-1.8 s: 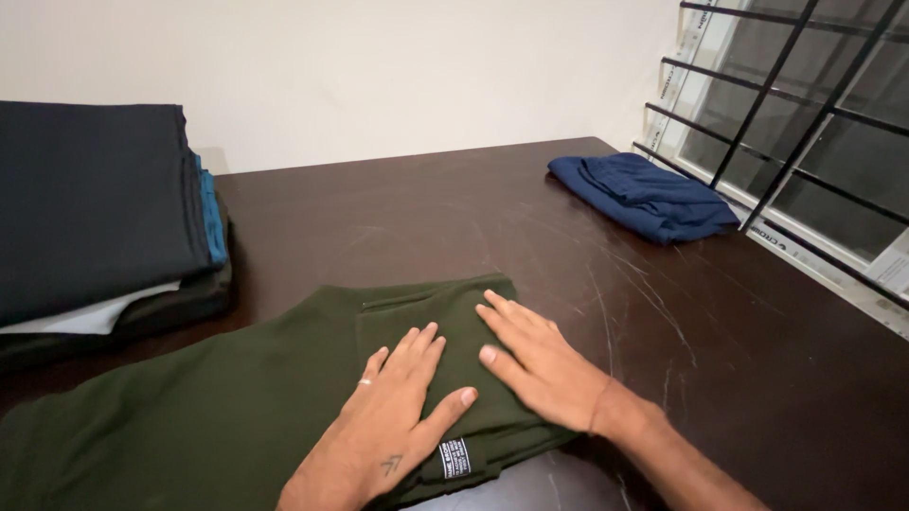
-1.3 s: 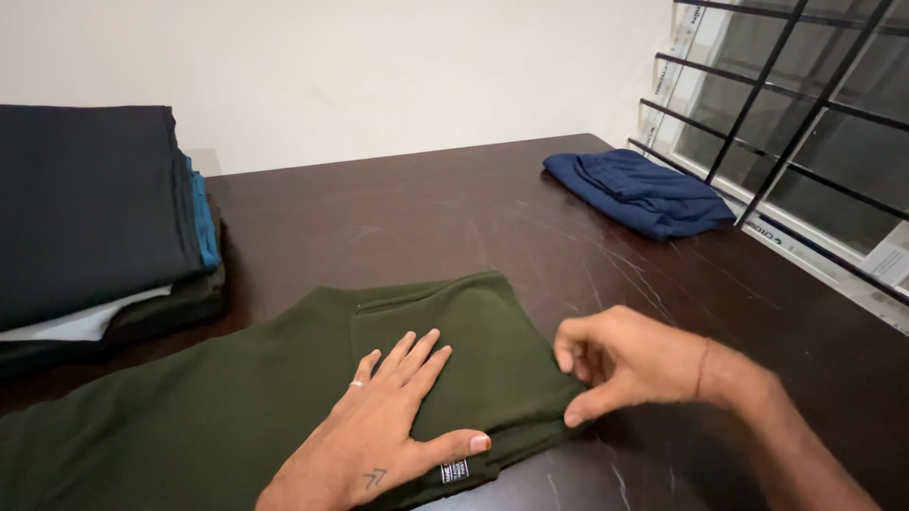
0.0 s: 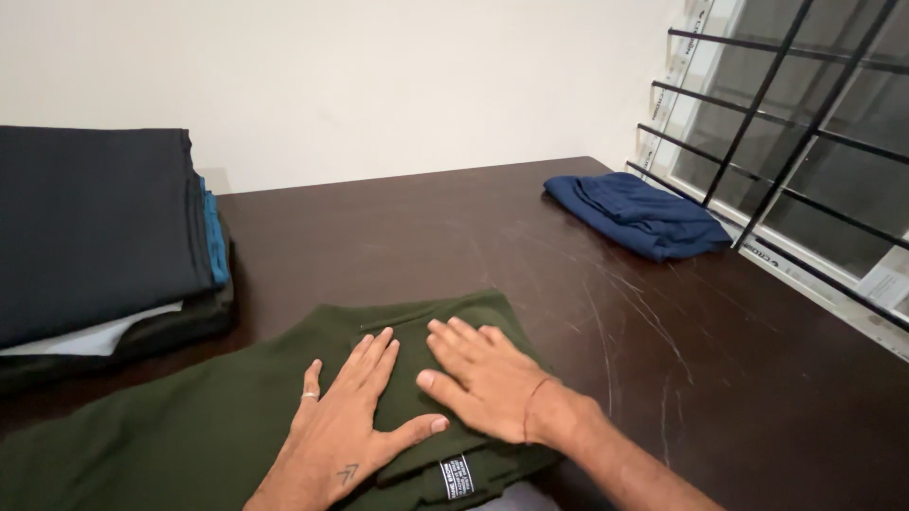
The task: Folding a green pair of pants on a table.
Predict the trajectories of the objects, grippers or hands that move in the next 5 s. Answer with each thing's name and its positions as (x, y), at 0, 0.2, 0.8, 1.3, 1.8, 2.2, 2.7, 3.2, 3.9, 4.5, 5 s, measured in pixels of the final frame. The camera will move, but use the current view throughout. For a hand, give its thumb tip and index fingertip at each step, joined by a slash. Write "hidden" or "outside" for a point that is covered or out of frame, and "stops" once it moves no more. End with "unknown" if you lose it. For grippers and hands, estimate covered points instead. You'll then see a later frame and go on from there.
left hand: (441, 427)/(386, 337) (441, 425)/(386, 337) (446, 434)/(383, 339) (443, 428)/(377, 337) (438, 444)/(378, 340) (432, 431)/(396, 352) (402, 397)/(348, 365) (363, 372)/(373, 358) (375, 409)/(355, 374) (359, 437)/(325, 377) (354, 467)/(342, 379)
right hand: (432, 386)/(437, 337) (444, 355)/(472, 305) (459, 383)/(467, 313) (504, 353)/(534, 319) (540, 428)/(519, 317) (536, 492)/(465, 344) (465, 415)/(459, 349) (437, 385)/(446, 328) (459, 369)/(482, 314) (450, 374)/(465, 322) (468, 360)/(510, 343)

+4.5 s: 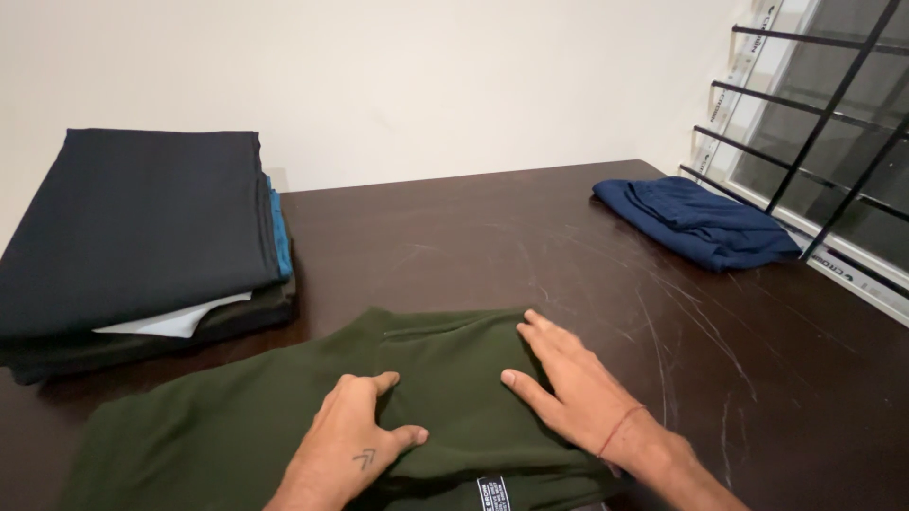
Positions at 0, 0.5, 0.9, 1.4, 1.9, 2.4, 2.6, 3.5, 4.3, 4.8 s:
green pants: (358, 412) (374, 420) (470, 388) (432, 379) (400, 398) (397, 398) (397, 394) (418, 360) (420, 355) (426, 351)
left hand: (422, 435)/(387, 374) (416, 464)/(403, 376) (322, 390)/(276, 349) (297, 375)/(294, 404) (294, 377)/(300, 391) (315, 471)/(298, 394) (295, 426)/(268, 351) (337, 373)/(315, 355) (340, 369)/(320, 350) (363, 408)/(319, 361)
right hand: (511, 379)/(526, 327) (530, 367)/(568, 351) (616, 273)/(590, 283) (450, 269)/(450, 250) (315, 356)/(328, 315) (402, 334)/(400, 293) (436, 337)/(456, 304) (392, 315)/(389, 309) (404, 314)/(408, 310) (485, 299)/(495, 289)

